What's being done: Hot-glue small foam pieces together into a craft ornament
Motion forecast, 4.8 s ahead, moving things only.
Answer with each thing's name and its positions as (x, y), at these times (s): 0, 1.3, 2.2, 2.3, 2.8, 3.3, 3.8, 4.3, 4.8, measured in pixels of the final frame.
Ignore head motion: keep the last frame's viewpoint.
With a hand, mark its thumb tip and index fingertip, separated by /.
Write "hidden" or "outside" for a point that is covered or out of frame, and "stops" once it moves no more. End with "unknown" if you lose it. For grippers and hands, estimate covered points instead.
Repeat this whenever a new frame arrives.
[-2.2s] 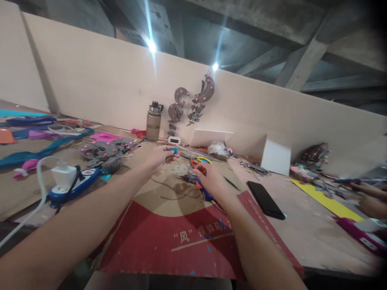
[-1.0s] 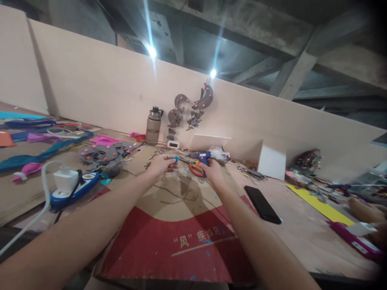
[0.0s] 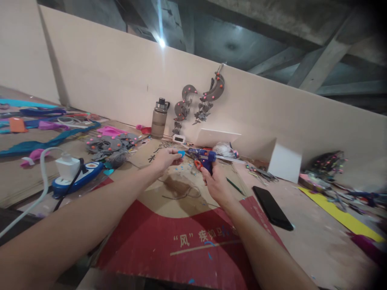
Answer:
blue hot glue gun: hidden (204, 158) (200, 174) stops
small blue foam piece: (182, 153) (183, 153) (180, 150) (180, 150) (186, 154) (195, 165) stops
thin gray string: (184, 194) (184, 194) (184, 194) (184, 194) (187, 189) (183, 183) (181, 184) (181, 186) (175, 189)
left hand: (185, 155)/(181, 156) (186, 155)/(183, 156) (182, 151)/(180, 152) (182, 152)/(180, 152) (188, 156)/(186, 157) (197, 168)/(197, 168) (199, 170)/(199, 170) (199, 170)/(200, 171) (199, 172)/(199, 173)

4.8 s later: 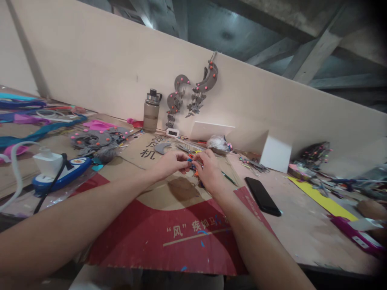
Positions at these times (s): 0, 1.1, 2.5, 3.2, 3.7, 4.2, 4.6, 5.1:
blue hot glue gun: (193, 168) (193, 168) (193, 168) (193, 168) (197, 167) (199, 166) (201, 149) (197, 150)
small blue foam piece: (190, 160) (189, 160) (189, 162) (185, 154) (154, 125) (174, 139) (174, 141) (177, 145)
thin gray string: (167, 182) (163, 184) (161, 185) (167, 179) (147, 170) (161, 167) (157, 175) (156, 177)
left hand: (192, 165)/(192, 166) (189, 163)/(189, 166) (190, 164)/(189, 166) (185, 154)/(185, 155) (154, 124)/(152, 123) (176, 140)/(174, 139) (174, 141)/(174, 142) (177, 145)/(176, 145)
right hand: (195, 161)/(193, 161) (194, 160)/(194, 163) (193, 163)/(191, 163) (191, 161)/(189, 165) (181, 172)/(178, 174) (198, 173)/(201, 175) (196, 159)/(196, 153) (193, 160)/(193, 155)

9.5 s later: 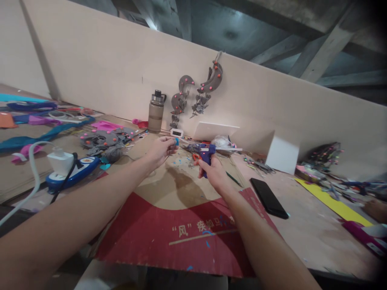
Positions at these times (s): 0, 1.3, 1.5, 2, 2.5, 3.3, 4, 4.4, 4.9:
blue hot glue gun: (204, 151) (197, 168) stops
small blue foam piece: (177, 142) (195, 155) (196, 156) (196, 159) (195, 159) (196, 162) (184, 150) (159, 125) (150, 121)
thin gray string: (160, 177) (164, 187) (164, 188) (165, 187) (164, 187) (164, 186) (169, 176) (172, 152) (176, 149)
left hand: (178, 142)/(175, 142) (194, 157)/(194, 155) (197, 158)/(198, 156) (195, 158)/(195, 160) (195, 158)/(194, 159) (198, 159)/(200, 159) (184, 149)/(183, 151) (158, 123)/(158, 124) (149, 119)/(149, 120)
right hand: (200, 160)/(199, 159) (198, 157)/(198, 158) (201, 156)/(200, 158) (200, 155)/(199, 157) (199, 156)/(198, 159) (200, 157)/(199, 161) (195, 161)/(193, 164) (193, 161)/(188, 161) (224, 162)/(206, 163)

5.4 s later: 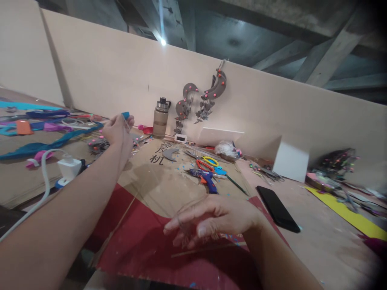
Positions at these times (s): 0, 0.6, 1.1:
blue hot glue gun: (206, 178) (200, 175) (208, 168)
small blue foam piece: (126, 116) (159, 123) (184, 145)
thin gray string: (151, 189) (173, 204) (178, 202)
left hand: (123, 116)/(122, 116) (156, 123)/(157, 122) (183, 144)/(183, 145)
right hand: (198, 239)/(167, 234) (202, 174)/(203, 181) (207, 175)/(208, 175)

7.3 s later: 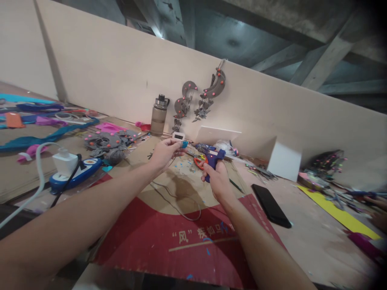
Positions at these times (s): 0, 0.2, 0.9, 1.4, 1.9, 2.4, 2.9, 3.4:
small blue foam piece: (184, 144) (185, 145) (192, 155) (195, 155) (195, 155) (198, 156) (197, 160) (195, 161)
left hand: (184, 143)/(181, 145) (184, 143)/(183, 145) (189, 152)/(190, 152) (192, 153)/(192, 155) (194, 154)/(193, 155) (195, 155)/(195, 157) (197, 158)/(197, 160) (195, 160)/(198, 160)

